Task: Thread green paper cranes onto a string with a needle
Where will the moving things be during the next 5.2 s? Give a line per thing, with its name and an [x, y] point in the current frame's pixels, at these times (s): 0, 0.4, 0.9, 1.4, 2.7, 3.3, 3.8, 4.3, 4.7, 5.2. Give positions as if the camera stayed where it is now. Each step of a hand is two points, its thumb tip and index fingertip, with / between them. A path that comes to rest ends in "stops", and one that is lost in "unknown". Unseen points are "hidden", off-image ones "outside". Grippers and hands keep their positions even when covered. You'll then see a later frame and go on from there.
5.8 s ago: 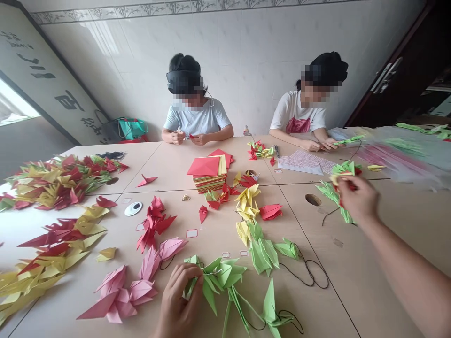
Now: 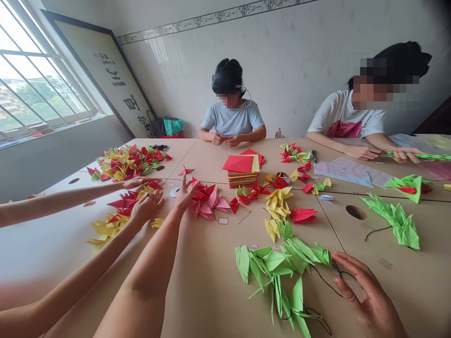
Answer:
green paper cranes on black string: [283, 265] [283, 265] [283, 265] [283, 265] [283, 265] [266, 211] [267, 214] stops
bunch of pink paper cranes: [209, 202] [214, 203] [220, 206] [220, 206] [220, 206] [224, 195] stops
bunch of red paper cranes: [197, 191] [205, 191] [210, 188] stops
left hand: [198, 185]/[195, 180] [208, 186]/[207, 182] [192, 203]/[190, 195] [171, 207]/[167, 200] [219, 225]/[208, 202] [239, 220]/[233, 195] unknown
right hand: [336, 276]/[331, 257] [350, 264]/[343, 257] unknown

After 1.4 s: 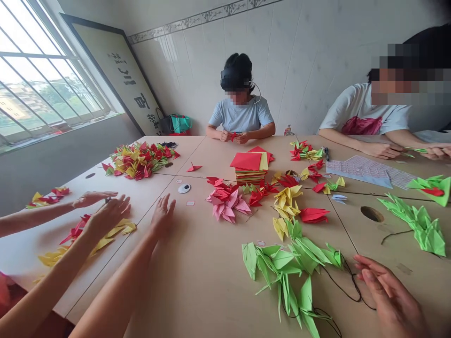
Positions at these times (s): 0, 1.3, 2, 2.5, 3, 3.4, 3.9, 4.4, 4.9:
green paper cranes on black string: [290, 263] [290, 263] [273, 209] [275, 212] stops
bunch of pink paper cranes: [228, 204] [228, 204] [231, 192] stops
pile of yellow, red and green cranes: hidden hidden hidden hidden [162, 230] [162, 230] [162, 230] [185, 244] [224, 294]
left hand: [178, 203]/[175, 195] [225, 221]/[215, 198] [246, 217]/[240, 192] unknown
right hand: [359, 273]/[350, 258] [326, 280]/[323, 251] [287, 222]/[284, 208] [311, 266]/[311, 245] [315, 299]/[313, 272] [246, 273]/[243, 246] [198, 226]/[204, 209] [189, 227]/[193, 207] [247, 288]/[240, 254]

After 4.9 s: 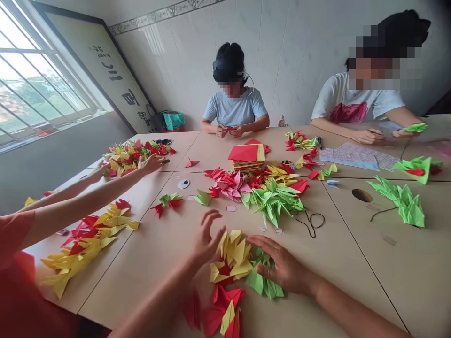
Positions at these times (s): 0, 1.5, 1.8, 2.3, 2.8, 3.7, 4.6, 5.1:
pile of yellow, red and green cranes: [233, 274] [234, 280] [242, 281] [272, 299] [269, 299] [272, 308] [327, 306] hidden
small cluster of green cranes: [264, 276] [271, 276] [268, 288] [297, 297] [314, 283] [328, 236] stops
left hand: [223, 222]/[223, 213] outside/[218, 270] [236, 324]/[243, 253] [270, 333]/[249, 256] [246, 260]/[244, 241] outside/[263, 274] [228, 265]/[220, 232] [178, 209]/[175, 201]
right hand: [252, 268]/[243, 239] [287, 216]/[287, 195] [246, 292]/[238, 242] [313, 302]/[314, 255] [328, 288]/[314, 271] outside/[253, 284] [324, 327]/[310, 297] unknown

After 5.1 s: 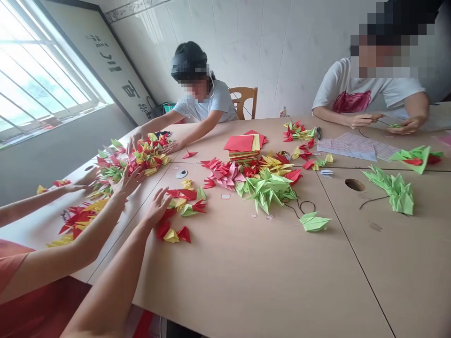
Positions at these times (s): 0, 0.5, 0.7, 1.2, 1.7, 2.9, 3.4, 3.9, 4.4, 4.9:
pile of red, green and yellow cranes: [178, 211] [218, 250] [221, 257] [217, 256] [213, 271] [352, 297] [431, 236] stops
pile of pink, green, red and yellow cranes: hidden hidden hidden [140, 165] [140, 165] [140, 165] [191, 199] [202, 225] [195, 250] [201, 261]
left hand: [174, 197]/[171, 190] [222, 239]/[221, 223] [201, 198]/[201, 191] [208, 190]/[208, 182] [210, 239]/[214, 227] [273, 256]/[267, 223] [198, 174]/[197, 166] [206, 198]/[207, 192] [209, 224]/[217, 214] [162, 308]/[168, 261]

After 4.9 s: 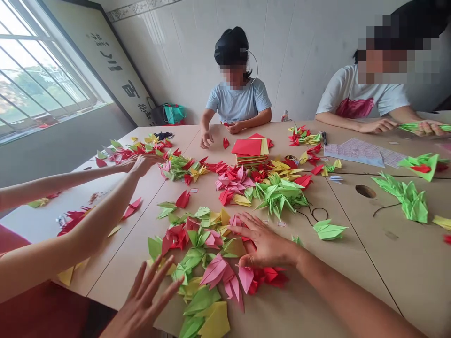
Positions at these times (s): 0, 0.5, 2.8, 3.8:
pile of pink, green, red and yellow cranes: [222, 274] [245, 284] hidden hidden
pile of green, pink and red cranes: [180, 230] [180, 230] [180, 230] [262, 295]
left hand: [174, 324]/[181, 273] outside/[250, 293] [167, 289]/[153, 245] [258, 307]/[254, 263]
right hand: [237, 268]/[226, 226] [245, 318]/[232, 271] unknown

